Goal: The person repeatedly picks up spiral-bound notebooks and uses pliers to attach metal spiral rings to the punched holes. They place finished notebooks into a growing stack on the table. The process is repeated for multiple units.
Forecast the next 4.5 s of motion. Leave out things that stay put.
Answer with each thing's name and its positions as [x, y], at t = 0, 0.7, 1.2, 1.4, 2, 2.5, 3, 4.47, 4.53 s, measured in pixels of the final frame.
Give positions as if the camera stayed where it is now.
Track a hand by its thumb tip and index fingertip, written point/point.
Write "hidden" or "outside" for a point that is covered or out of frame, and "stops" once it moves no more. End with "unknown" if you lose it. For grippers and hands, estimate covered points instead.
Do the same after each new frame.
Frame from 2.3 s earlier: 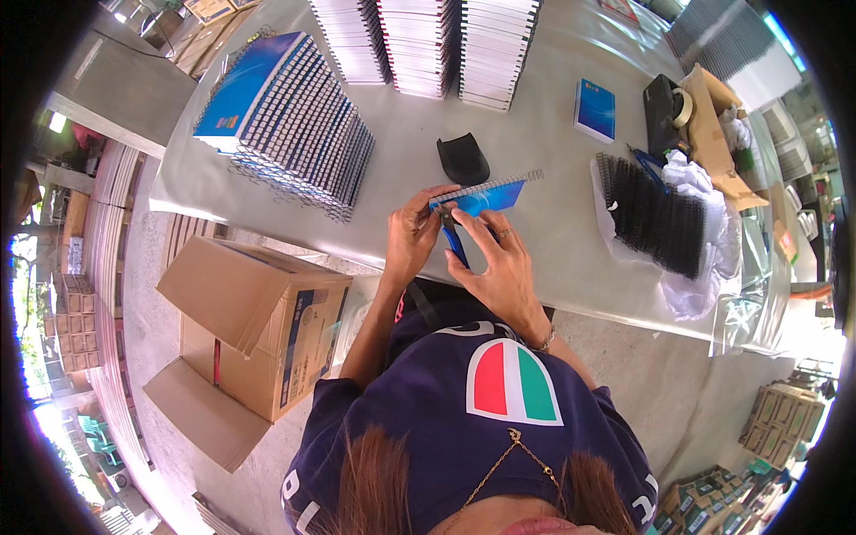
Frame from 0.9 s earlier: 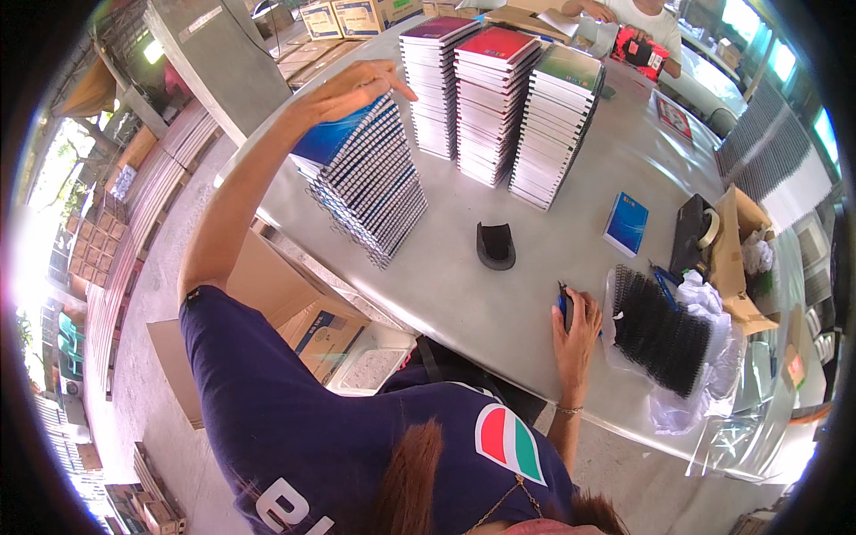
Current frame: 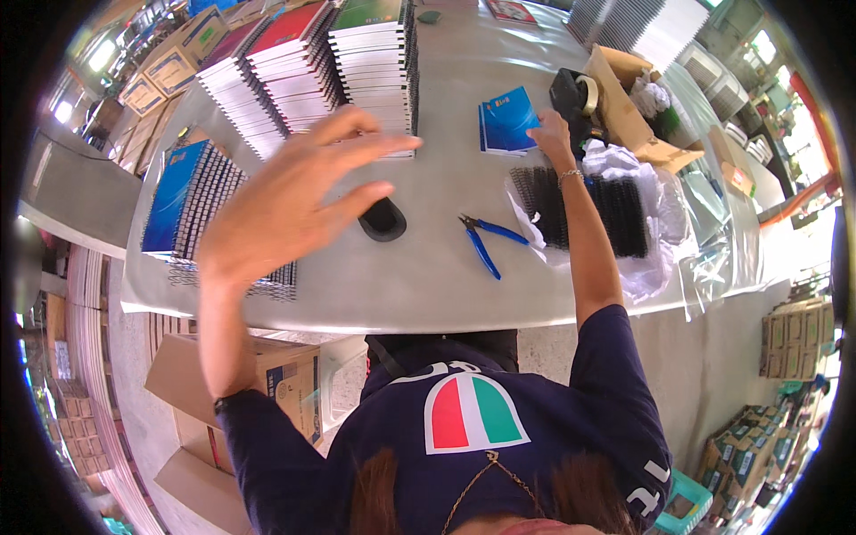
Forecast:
blue spiral notebook: [510, 119] [397, 266] [392, 270] [389, 272] [391, 273] [389, 273] [392, 267] [372, 279] [371, 277]
curved black rubber pad: [383, 221] [383, 221] [383, 221] [383, 221] [383, 221] [383, 221] [383, 221] [419, 274] [402, 268]
black spiral coil: hidden hidden hidden [660, 234] [462, 268] [461, 268] [453, 248] [442, 299] [430, 288]
left hand: [375, 181]/[411, 137] [383, 269]/[392, 254] [436, 283]/[405, 264] [435, 277]/[403, 263] [433, 278]/[409, 265] [432, 274]/[409, 263] [408, 266]/[393, 243] [396, 285]/[354, 254] [395, 285]/[352, 254]
right hand: [523, 129]/[531, 123] [622, 231]/[635, 220] [639, 226]/[646, 226] [645, 213]/[652, 209] [454, 271]/[450, 257] [449, 269]/[449, 261] [443, 257]/[442, 246] [440, 286]/[435, 267] [431, 291]/[431, 268]

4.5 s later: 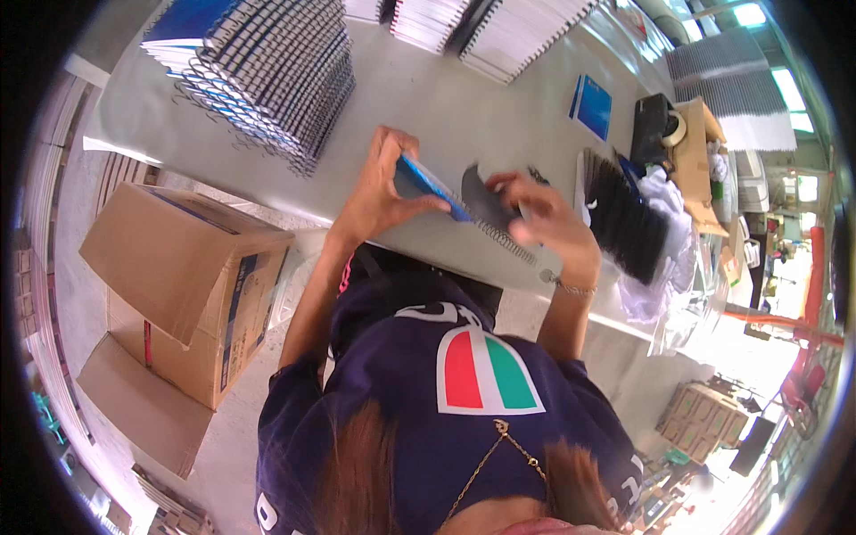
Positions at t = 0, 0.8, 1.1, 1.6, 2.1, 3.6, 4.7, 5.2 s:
blue spiral notebook: [432, 189] [421, 191] [417, 184] [465, 181] [469, 180] outside outside outside
blue spiral notebook: [593, 107] [593, 107] [593, 107] [593, 107] [593, 107] [593, 107] [596, 107] [519, 206]
blue-handled pliers: [538, 177] hidden hidden [541, 202] [453, 223] [535, 206] stops
curved black rubber pad: [487, 199] [468, 201] [452, 190] [472, 135] stops
black spiral coil: [492, 231] [472, 239] [470, 234] [481, 171] [480, 172] outside hidden hidden
left hand: [442, 207]/[416, 152] [440, 225]/[415, 134] [445, 222]/[420, 134] [434, 175]/[429, 163] [431, 181]/[434, 164] outside unknown
right hand: [507, 239]/[501, 211] [489, 250]/[495, 223] [468, 217]/[476, 190] [529, 217]/[555, 192] [445, 246]/[461, 198] [535, 198]/[536, 181] [602, 129]/[616, 126] [588, 212]/[596, 191]

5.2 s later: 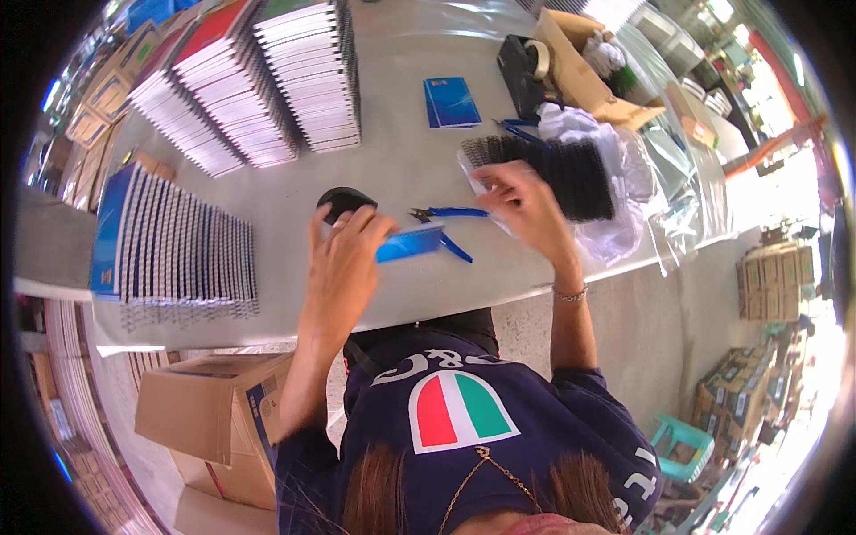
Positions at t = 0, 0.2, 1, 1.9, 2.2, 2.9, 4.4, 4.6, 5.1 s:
blue spiral notebook: [405, 243] [351, 263] [347, 269] [345, 272] [344, 273] [341, 268] [341, 268] [337, 272] [340, 277]
curved black rubber pad: [346, 203] [346, 203] [346, 203] [346, 203] [346, 203] [346, 203] [394, 250] [406, 243] [399, 252]
black spiral coil: hidden hidden hidden [594, 181] [442, 232] [395, 242] [431, 288] [412, 284] [398, 294]
left hand: [364, 250]/[389, 222] [324, 274]/[337, 251] [391, 271]/[356, 258] [396, 263]/[358, 261] [392, 261]/[359, 256] [381, 258]/[354, 247] [362, 276]/[318, 251] [361, 281]/[320, 254] [363, 289]/[325, 260]
right hand: [481, 201]/[477, 176] [564, 207]/[582, 192] [574, 202]/[577, 204] [604, 177]/[593, 166] [426, 238]/[424, 220] [400, 247]/[400, 239] [409, 277]/[408, 246] [444, 275]/[416, 251] [425, 248]/[421, 232]

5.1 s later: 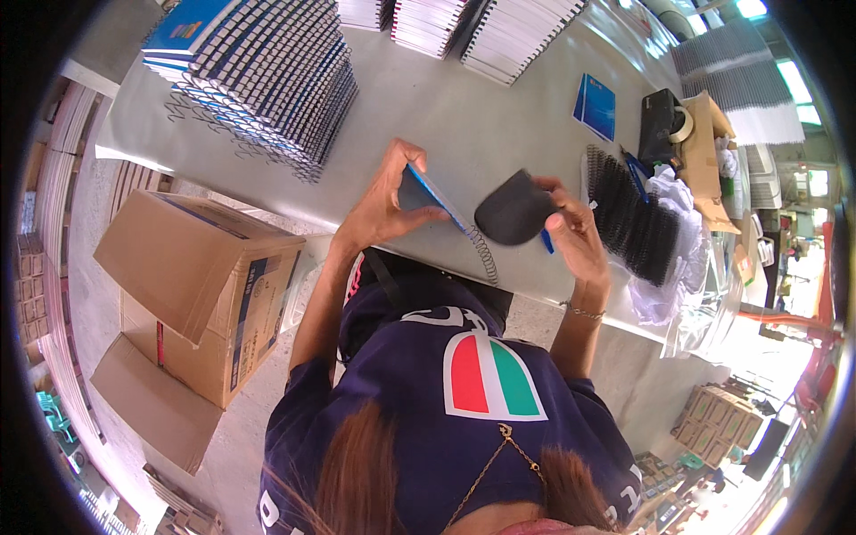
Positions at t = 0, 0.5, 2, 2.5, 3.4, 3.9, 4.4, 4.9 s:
blue spiral notebook: [436, 195] [446, 202] [442, 209] [438, 205] [430, 192] [461, 177] stops
blue-handled pliers: [547, 238] [547, 238] [547, 238] [547, 238] [547, 238] [536, 202] [458, 219] [435, 224]
curved black rubber pad: [515, 209] [509, 216] [498, 236] [491, 235] [468, 210] [540, 140] stops
black spiral coil: [477, 243] [488, 244] [483, 249] [476, 248] [469, 235] [470, 166] [472, 167] [465, 163]
left hand: [441, 219]/[426, 170] [450, 214]/[433, 164] [456, 235]/[432, 164] [453, 228]/[435, 157] [453, 227]/[443, 154] [432, 175]/[420, 157] [437, 171]/[437, 159] [416, 182]/[428, 164]
right hand: [541, 220]/[535, 202] [501, 236]/[504, 223] [516, 281]/[516, 268] [515, 276]/[512, 262] [488, 229]/[490, 220] [531, 216]/[557, 188] [454, 244]/[475, 196] [429, 245]/[449, 197]

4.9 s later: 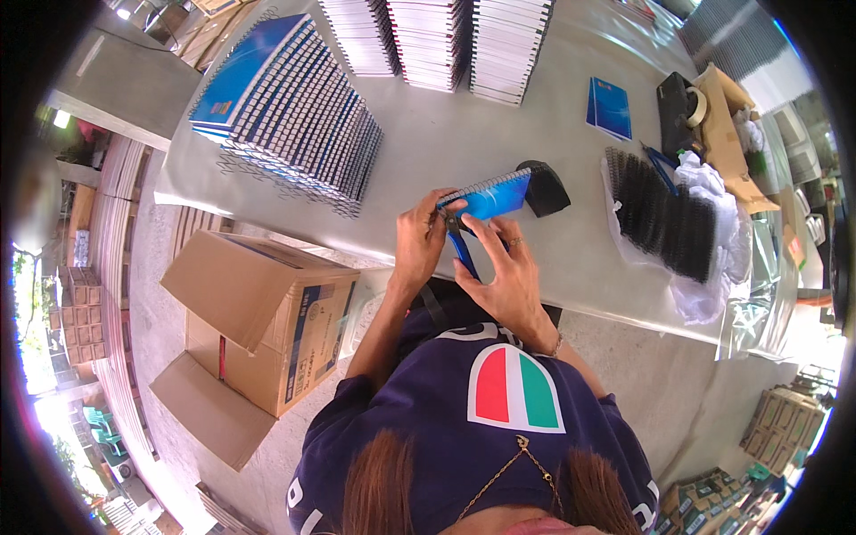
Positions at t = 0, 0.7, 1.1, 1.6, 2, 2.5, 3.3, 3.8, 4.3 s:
blue spiral notebook: [487, 198] [472, 202] [266, 80] [255, 83] [229, 81] stops
blue spiral notebook: [610, 107] [610, 107] [610, 107] [610, 107] [610, 107] [632, 97] [483, 203] stops
blue-handled pliers: [461, 243] [486, 258] [544, 187] stops
black spiral coil: [486, 185] [474, 182] [253, 32] [277, 71] hidden hidden hidden hidden hidden
left hand: [444, 208]/[453, 191] [442, 211]/[439, 196] [165, 58]/[193, 23] [311, 1]/[326, 20] [307, 5]/[328, 5] [561, 114]/[590, 67] [464, 208]/[474, 191] [521, 218]/[487, 195] [512, 218]/[486, 203]
right hand: [460, 264]/[470, 217] [492, 245]/[478, 231] [542, 196]/[549, 173] [589, 181]/[593, 165] [618, 114]/[623, 107] [624, 120]/[635, 112] [683, 255]/[696, 250] [722, 256]/[726, 257] [705, 262]/[708, 259]

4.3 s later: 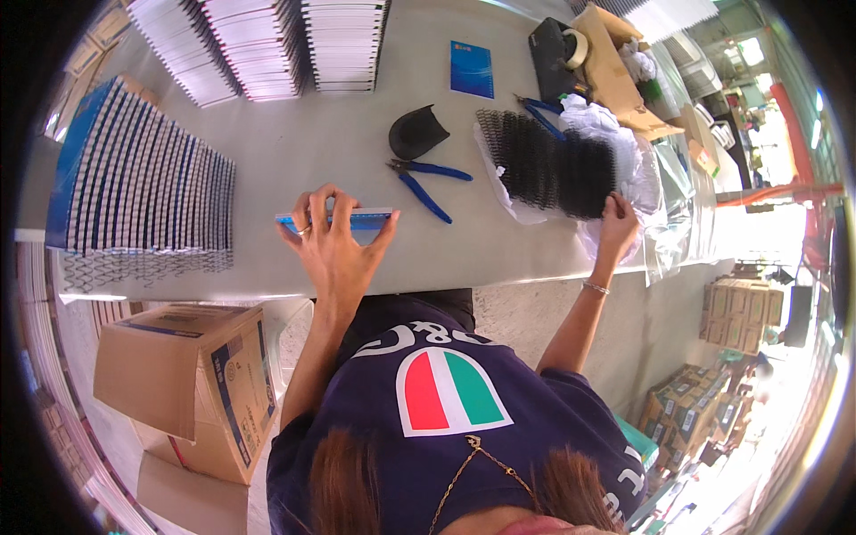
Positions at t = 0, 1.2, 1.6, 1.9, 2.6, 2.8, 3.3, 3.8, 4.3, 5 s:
blue spiral notebook: [340, 221] [325, 227] [316, 224] [311, 223] [299, 232] [297, 235] [299, 238] [295, 250] [294, 249] [289, 238]
curved black rubber pad: [417, 132] [417, 132] [417, 132] [405, 131] [400, 211] [391, 221] [388, 209] [411, 209] [389, 229] [362, 245]
black spiral coil: [613, 203] [404, 208] [396, 207] [417, 217] [400, 251] [415, 256] [417, 257] [409, 235] [406, 251] [381, 265]
left hand: [385, 217]/[353, 211] [380, 219]/[364, 202] [360, 213]/[320, 191] [358, 223]/[315, 200] [348, 227]/[308, 195] [348, 227]/[309, 196] [346, 233]/[312, 199] [356, 232]/[321, 198] [350, 230]/[317, 200] [347, 236]/[320, 205]
right hand: [609, 196]/[612, 192] [407, 214]/[407, 204] [396, 203]/[404, 193] [388, 159]/[406, 116] [397, 228]/[391, 202] [393, 235]/[386, 198] [381, 236]/[374, 199] [412, 221]/[391, 189] [386, 243]/[369, 207] [376, 264]/[348, 220]

